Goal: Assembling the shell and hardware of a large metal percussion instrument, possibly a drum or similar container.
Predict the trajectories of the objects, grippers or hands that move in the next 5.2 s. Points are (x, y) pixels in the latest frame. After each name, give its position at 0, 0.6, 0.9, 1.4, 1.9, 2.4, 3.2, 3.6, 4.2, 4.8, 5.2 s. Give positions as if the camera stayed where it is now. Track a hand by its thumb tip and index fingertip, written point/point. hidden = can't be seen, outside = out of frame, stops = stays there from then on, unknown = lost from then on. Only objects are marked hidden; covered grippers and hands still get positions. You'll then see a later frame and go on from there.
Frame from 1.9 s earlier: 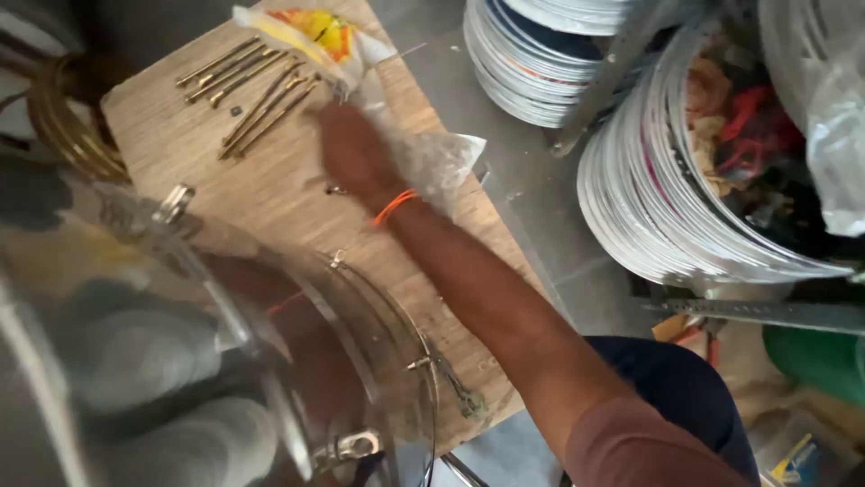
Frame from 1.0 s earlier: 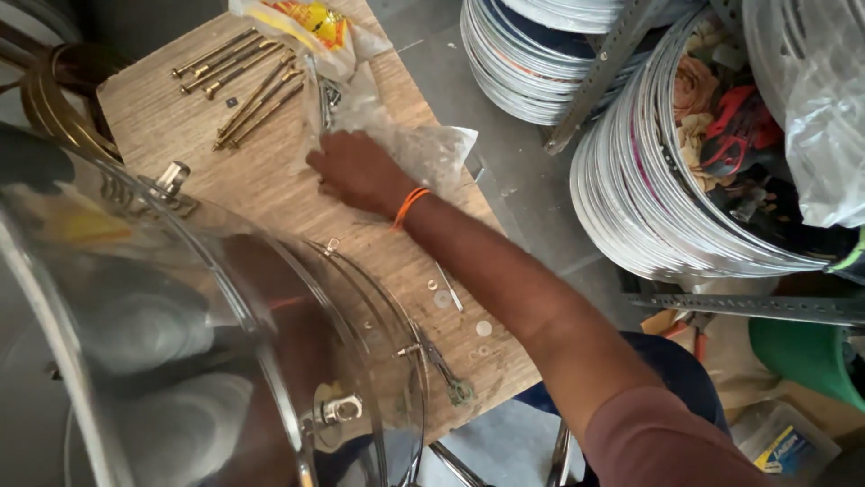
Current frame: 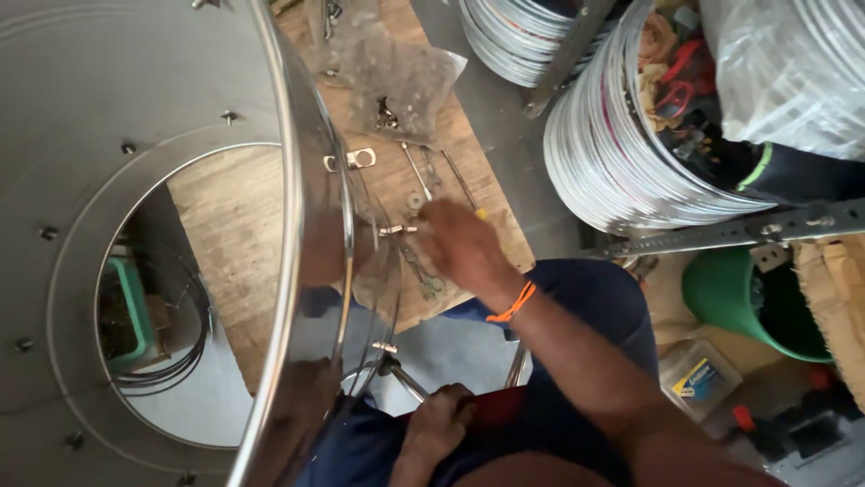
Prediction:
chrome lug bolt: hidden hidden hidden hidden hidden hidden (432, 239) (434, 298) (437, 410) (433, 424) (437, 423)
left hand: (471, 407)/(467, 396) (467, 409)/(463, 399) (468, 407)/(463, 397) (467, 410)/(463, 398) (466, 410)/(462, 398) (473, 416)/(469, 404) (460, 414)/(457, 401) (458, 396)/(458, 380) (439, 414)/(427, 399) (426, 423)/(422, 411) (427, 429)/(424, 412)
right hand: (421, 241)/(417, 215) (430, 244)/(428, 228) (387, 122)/(377, 117) (387, 132)/(388, 126) (383, 124)/(379, 121) (446, 200)/(436, 178) (439, 239)/(435, 229) (461, 252)/(465, 246) (451, 393)/(453, 391) (452, 410)/(441, 391) (458, 399)/(446, 387)

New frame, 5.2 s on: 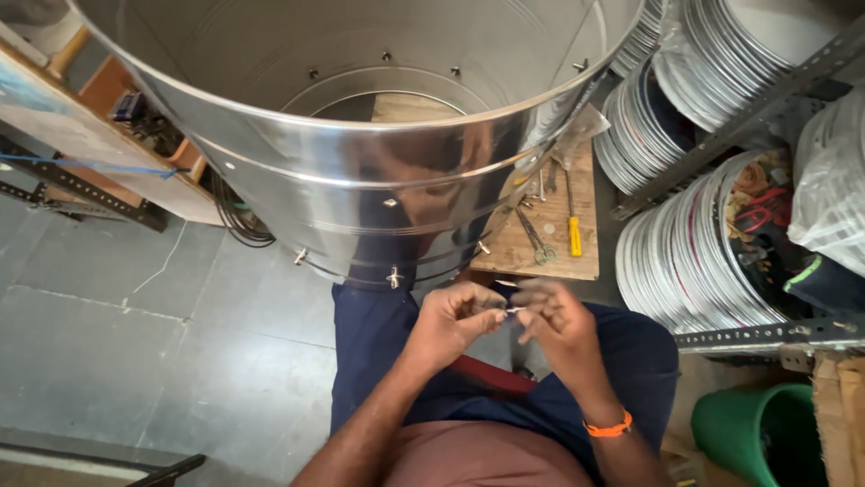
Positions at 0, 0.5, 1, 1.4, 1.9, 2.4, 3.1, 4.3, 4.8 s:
chrome lug bolt: (512, 311) (517, 306) (520, 303) (519, 311) (511, 321) (504, 326) (501, 330) hidden hidden
left hand: (500, 315)/(501, 306) (505, 315)/(507, 304) (501, 305)/(504, 298) (499, 314)/(501, 310) (502, 323)/(501, 319) (497, 328)/(498, 327) (494, 331)/(494, 333) (462, 311)/(473, 319) (460, 318)/(472, 324)
right hand: (523, 315)/(518, 304) (522, 315)/(521, 305) (528, 309)/(529, 287) (522, 313)/(525, 292) (519, 327)/(516, 319) (514, 333)/(512, 329) (509, 334)/(507, 333) (476, 374)/(482, 393) (497, 375)/(496, 379)

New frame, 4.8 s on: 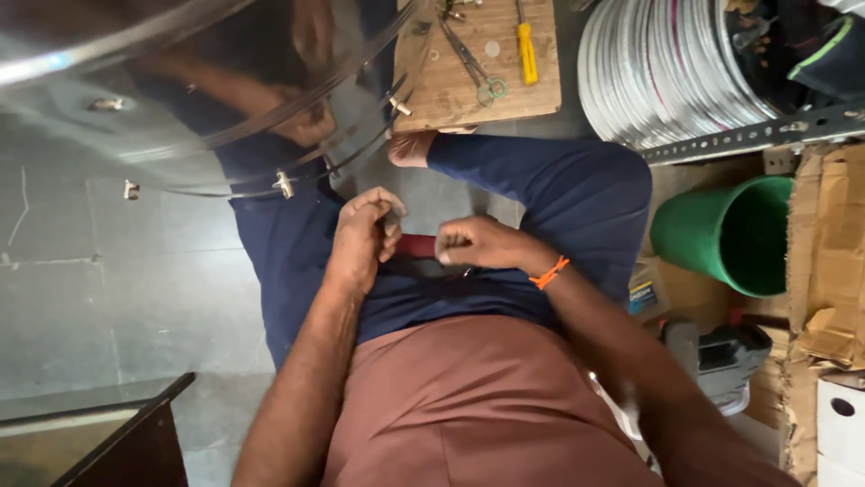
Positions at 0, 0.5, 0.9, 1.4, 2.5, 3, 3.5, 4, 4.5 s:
flat metal washer: outside outside outside outside hidden hidden (429, 171) (403, 179) (409, 185)
left hand: (383, 205)/(398, 211) (352, 196)/(367, 201) (356, 187)/(371, 193) (368, 191)/(382, 198) (366, 197)/(381, 203) (374, 196)/(387, 202) (416, 187)/(413, 198) (390, 179)/(391, 191) (390, 182)/(388, 196)
right hand: (442, 257)/(444, 260) (463, 273)/(444, 270) (454, 256)/(455, 249) (463, 273)/(451, 270) (453, 7)/outside outside (440, 168)/(441, 170) (448, 197)/(438, 189) (451, 187)/(439, 177)

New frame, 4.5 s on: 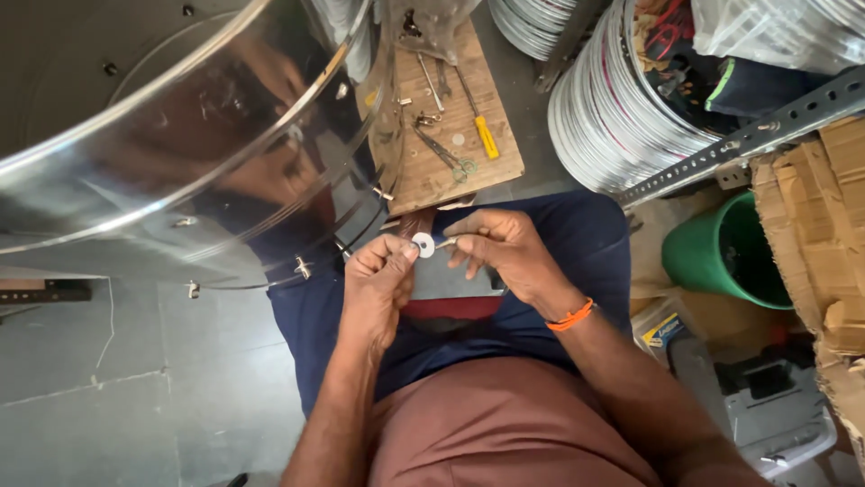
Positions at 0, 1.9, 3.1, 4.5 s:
chrome lug bolt: (447, 242) (382, 102) (367, 94) (358, 103)
right hand: (462, 240)/(451, 233) (395, 114)/(403, 103) (378, 110)/(390, 99) (362, 128)/(386, 100)

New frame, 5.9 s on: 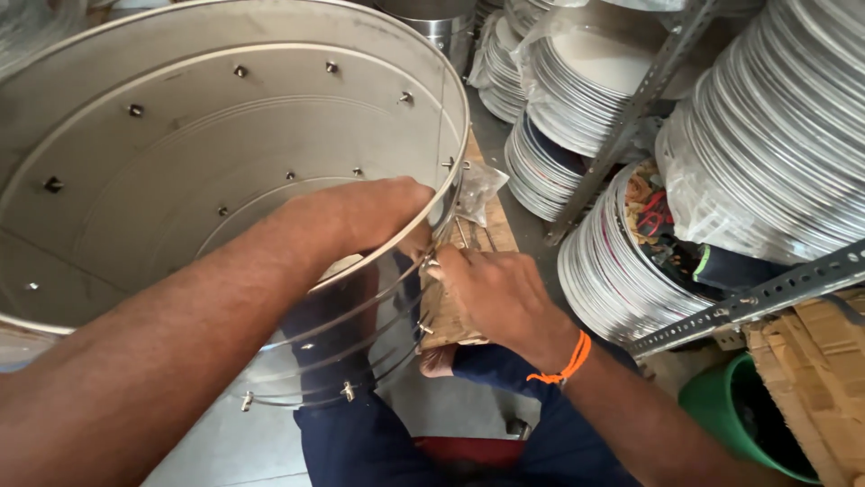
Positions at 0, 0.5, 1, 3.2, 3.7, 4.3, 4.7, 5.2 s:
chrome lug bolt: (428, 260) (428, 256) (428, 257) (457, 265) (439, 270) (437, 275) (441, 286) (436, 283)
left hand: (418, 257)/(420, 238) (423, 254)/(420, 229) (419, 262)/(414, 243) (364, 280)/(369, 266) (417, 272)/(434, 255) (427, 271)/(431, 259) (419, 278)/(438, 257) (425, 278)/(418, 254)
right hand: (442, 271)/(451, 264) (431, 269)/(445, 263) (431, 271)/(443, 261) (443, 284)/(450, 270) (456, 273)/(459, 296) (449, 275)/(460, 288) (439, 297)/(461, 274) (441, 290)/(464, 287)

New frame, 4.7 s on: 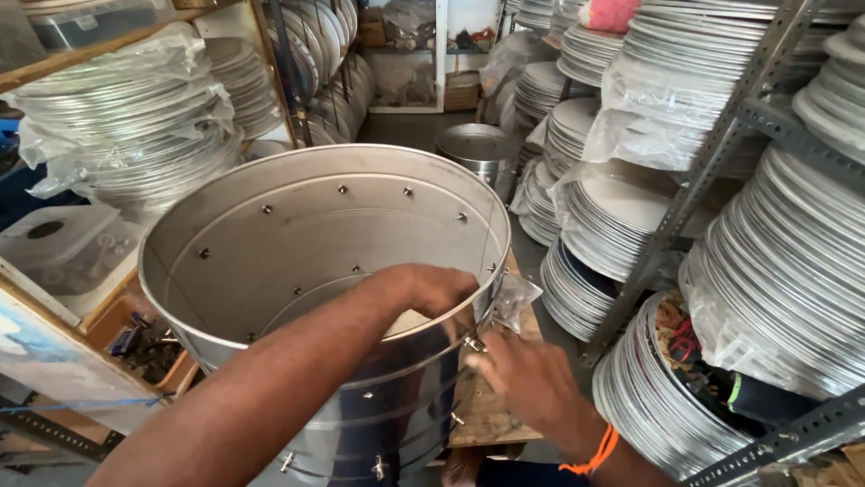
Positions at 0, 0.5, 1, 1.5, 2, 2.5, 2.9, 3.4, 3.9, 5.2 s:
large steel drum shell: (327, 291) (327, 291) (327, 291) (327, 286) (324, 276) (348, 278) (347, 278) (360, 292) stops
chrome lug bolt: (473, 344) (470, 341) (470, 342) (480, 324) (500, 276) (508, 264) (508, 264) (508, 264) (508, 264) hidden
chrome lug bolt: hidden hidden hidden hidden (494, 346) (494, 346) (519, 354) (552, 364) (509, 470) (465, 485)
left hand: (454, 347)/(471, 333) (458, 346)/(454, 327) (464, 327)/(466, 299) (335, 363)/(301, 350) (433, 327)/(396, 329) (397, 349)/(346, 360) (401, 348)/(349, 355) (417, 442)/(419, 422) outside/(498, 469) (464, 473)/(466, 470)
right hand: (469, 362)/(489, 345) (472, 357)/(491, 357) (472, 349)/(477, 340) (476, 336)/(477, 326) (506, 285)/(500, 292) (512, 369)/(513, 359) (501, 362)/(500, 352) (548, 369)/(548, 361) (511, 469)/(508, 461) outside

